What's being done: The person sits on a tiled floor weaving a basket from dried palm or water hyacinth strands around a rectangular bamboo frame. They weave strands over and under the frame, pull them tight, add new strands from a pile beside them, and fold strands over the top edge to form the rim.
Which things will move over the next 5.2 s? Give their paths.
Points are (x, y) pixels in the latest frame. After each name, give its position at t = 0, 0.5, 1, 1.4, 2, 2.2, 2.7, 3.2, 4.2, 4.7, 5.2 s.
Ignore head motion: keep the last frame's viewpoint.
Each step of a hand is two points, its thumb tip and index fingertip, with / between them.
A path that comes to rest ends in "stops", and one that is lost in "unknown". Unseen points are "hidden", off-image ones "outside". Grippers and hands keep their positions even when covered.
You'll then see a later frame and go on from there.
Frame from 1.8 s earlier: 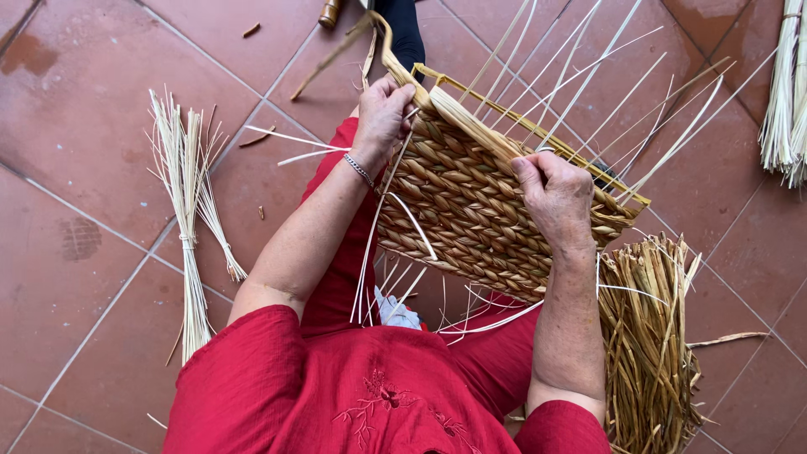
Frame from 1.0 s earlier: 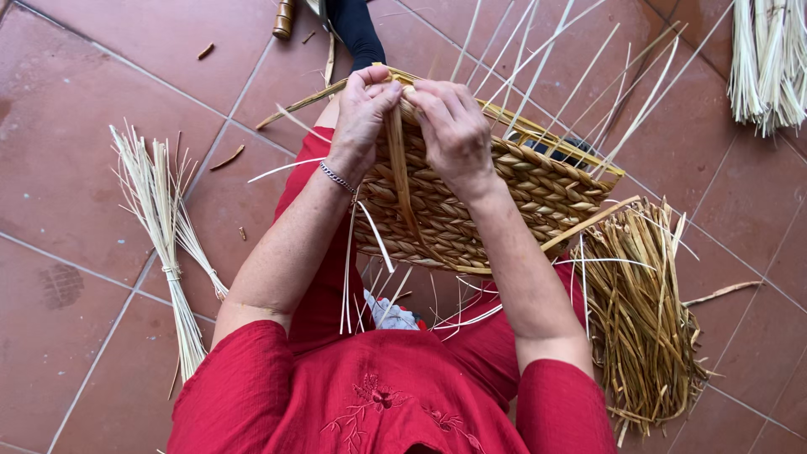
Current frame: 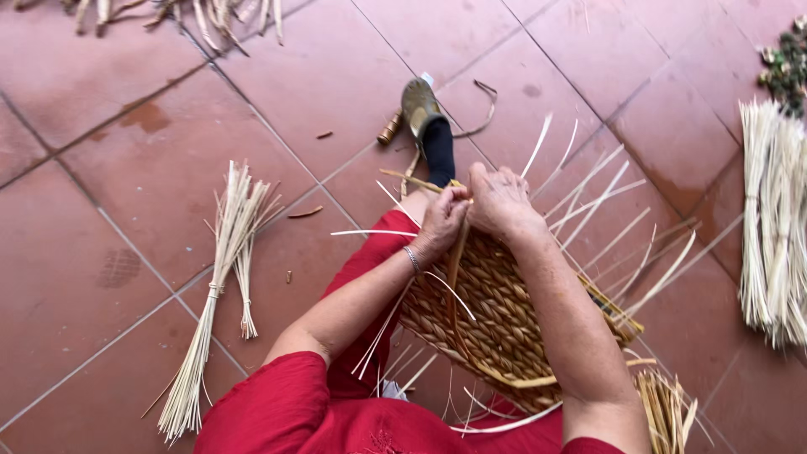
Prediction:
woven basket on rectangular frame: (504, 296) (491, 300) (510, 310) (515, 313) (520, 319) (520, 319) (515, 317) (515, 318) (507, 323) (496, 330) (514, 329)
long golden water hyacinth strand: (464, 353) (461, 347) (464, 354) (462, 356) (449, 350) (455, 327) (538, 233) (561, 273) (525, 328) (577, 369) (545, 320)
brown-tipped water hyacinth strand: (435, 188) (451, 184) (483, 237) (600, 351) (559, 316) (553, 310) (553, 314) (536, 303) (525, 314) (578, 368) (577, 341)
left hand: (472, 195)/(477, 188) (478, 183)/(476, 190) (483, 188)/(477, 199) (486, 190)/(477, 206) (478, 216)/(471, 200) (479, 207)/(484, 204) (473, 235)/(490, 223) (491, 232)/(489, 221) (481, 228)/(484, 223) (471, 232)/(482, 216) (487, 225)/(489, 223)
right hand: (473, 201)/(477, 189) (476, 215)/(476, 200) (492, 266)/(494, 264) (613, 368)/(625, 369) (471, 287)/(482, 285) (452, 274)/(465, 273) (537, 222)/(542, 226) (519, 251)/(531, 251) (518, 321)/(517, 332) (630, 435)/(630, 433) (521, 318)/(535, 309)

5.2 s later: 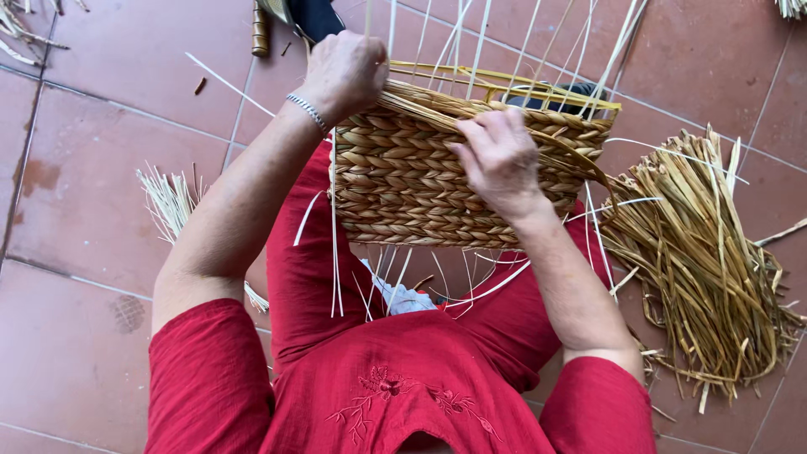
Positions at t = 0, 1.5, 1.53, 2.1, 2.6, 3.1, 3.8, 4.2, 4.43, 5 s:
long golden water hyacinth strand: (492, 132) (494, 139) (493, 139) (496, 138) (479, 138) (498, 115) (524, 146) (514, 147) (523, 142) (506, 140)
brown-tipped water hyacinth strand: (536, 135) (529, 122) (529, 122) (511, 114) (529, 121) (546, 126) (559, 65) (560, 96) (552, 114) (536, 131)
left hand: (378, 61)/(381, 58) (383, 74)/(381, 61) (385, 69)/(382, 56) (396, 60)/(391, 52) (366, 66)/(338, 47) (372, 70)/(355, 43) (411, 115)/(405, 94) (414, 99)/(406, 85) (399, 105)/(402, 94) (410, 65)/(406, 52)
right hand: (463, 146)/(469, 126) (407, 92)/(435, 91) (410, 93)/(436, 92) (491, 109)/(509, 122) (445, 136)/(462, 118) (457, 105)/(472, 104) (480, 62)/(479, 58) (458, 91)/(474, 78) (424, 82)/(450, 77) (456, 103)/(470, 106)

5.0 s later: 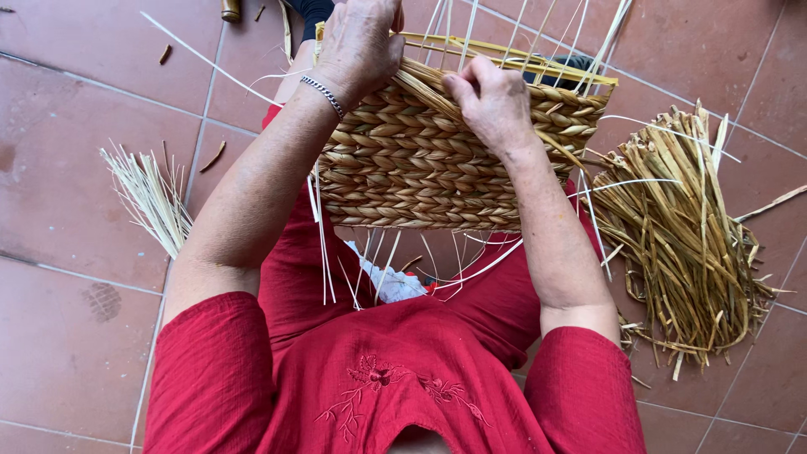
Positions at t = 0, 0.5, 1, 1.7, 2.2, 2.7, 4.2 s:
woven basket on rectangular frame: (454, 136) (452, 136) (449, 136) (454, 141) (451, 140) (443, 152) (449, 145)
long golden water hyacinth strand: (498, 116) (516, 108) hidden hidden hidden hidden hidden
brown-tipped water hyacinth strand: (530, 107) (555, 126) hidden hidden hidden hidden hidden
thick golden water hyacinth strand: hidden hidden (493, 41) (538, 93) (507, 133) (534, 143) (541, 111)
left hand: (397, 34)/(392, 19) (415, 41)/(422, 37) (419, 88)/(416, 64) (403, 87)/(405, 75) (413, 40)/(418, 24) (415, 54)/(419, 50) (422, 90)/(429, 77)
right hand: (446, 76)/(461, 80) (464, 109)/(478, 103) (476, 36)/(484, 38) (434, 62)/(459, 55) (504, 117)/(520, 125) (593, 170)/(617, 142) (449, 63)/(476, 58)

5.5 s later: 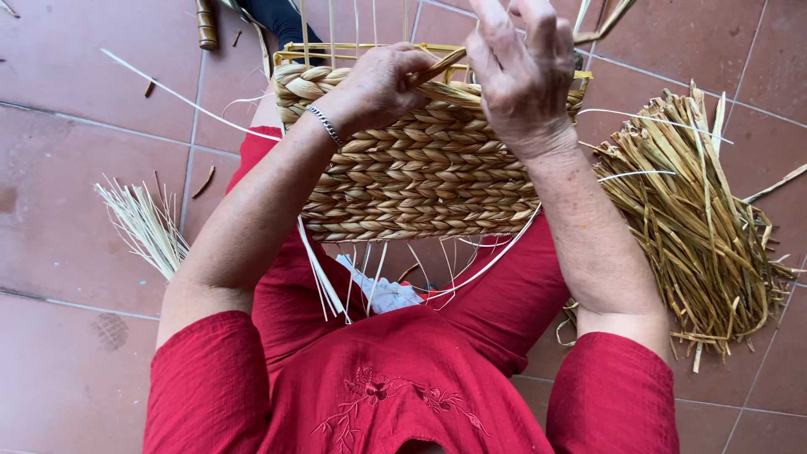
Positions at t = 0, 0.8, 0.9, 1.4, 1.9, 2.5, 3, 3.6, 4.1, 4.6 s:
thick golden water hyacinth strand: (517, 38) (512, 83) (510, 84) (495, 111) (523, 117) (454, 76) (619, 166) (450, 135) (454, 115) (458, 103)
left hand: (427, 97)/(436, 68) (418, 87)/(416, 76) (415, 89)/(413, 80) (420, 51)/(412, 20) (240, 55)/(237, 48) (282, 14)/(290, 14) (430, 113)/(444, 91) (433, 56)/(436, 47) (405, 81)/(417, 73) (410, 66)/(414, 60)
right hand: (488, 38)/(491, 45) (444, 64)/(462, 62) (436, 64)/(462, 62) (494, 99)/(509, 96) (613, 153)/(607, 152) (454, 87)/(456, 76) (654, 131)/(660, 107) (432, 95)/(439, 76) (438, 82)/(441, 67) (439, 85)/(455, 55)

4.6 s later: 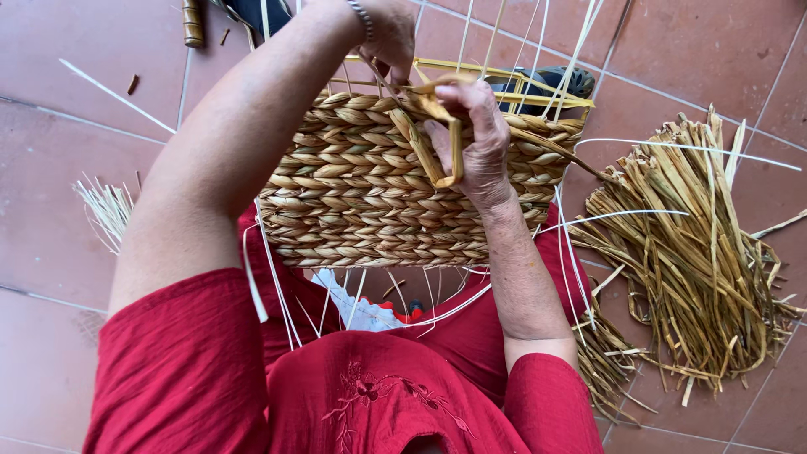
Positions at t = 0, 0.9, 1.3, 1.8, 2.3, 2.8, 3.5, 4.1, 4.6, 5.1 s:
woven basket on rectangular frame: (414, 170) (413, 169) (411, 169) (410, 172) (402, 173) (403, 174) (400, 176) (400, 176) (397, 179) (395, 183)
brown-tipped water hyacinth strand: (555, 148) (555, 148) (555, 148) (555, 148) hidden hidden hidden hidden hidden (602, 160)
thick golden water hyacinth strand: (448, 132) (425, 104) (417, 100) (423, 105) (434, 96) (449, 97) (450, 96) (471, 101) (490, 106) (508, 50)
left hand: (400, 85)/(407, 77) (413, 80)/(409, 80) (406, 73)/(396, 69) (416, 105)/(404, 95) (422, 98)/(457, 16) (416, 102)/(452, 42) (421, 104)/(420, 85) (456, 79)/(458, 82) (466, 114)/(469, 106) (486, 60)/(484, 58)
right hand: (423, 119)/(440, 91) (422, 107)/(428, 90) (410, 122)/(422, 79) (412, 118)/(434, 87) unknown

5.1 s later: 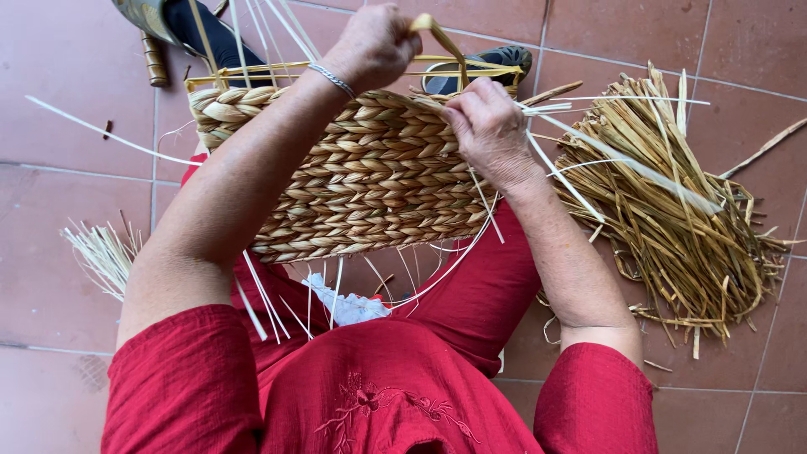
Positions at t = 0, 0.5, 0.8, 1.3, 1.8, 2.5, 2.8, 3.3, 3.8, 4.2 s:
brown-tipped water hyacinth strand: (530, 101) (514, 99) (513, 97) hidden hidden (474, 93) (425, 159) (478, 82) (521, 87) (518, 115)
thick golden water hyacinth strand: (435, 28) (401, 69) (314, 133) (465, 152) (497, 135) (515, 73) (513, 89) (505, 118) (508, 116) (471, 134)
left hand: (417, 39)/(416, 39) (383, 57)/(385, 57) (375, 126)/(390, 130) (353, 92)/(355, 76) (356, 93)/(360, 88) (404, 66)/(403, 65) (393, 73)/(395, 69) (407, 99)/(394, 82) (375, 114)/(381, 98) (382, 64)/(383, 57)
right hand: (445, 111)/(453, 105) (414, 86)/(401, 101) (411, 95)/(404, 122) (435, 133)/(452, 139) (473, 129)/(477, 134) (467, 114)/(472, 92) (436, 157)/(438, 148) (475, 75)/(478, 74) (409, 81)/(432, 78) (429, 107)/(445, 105)

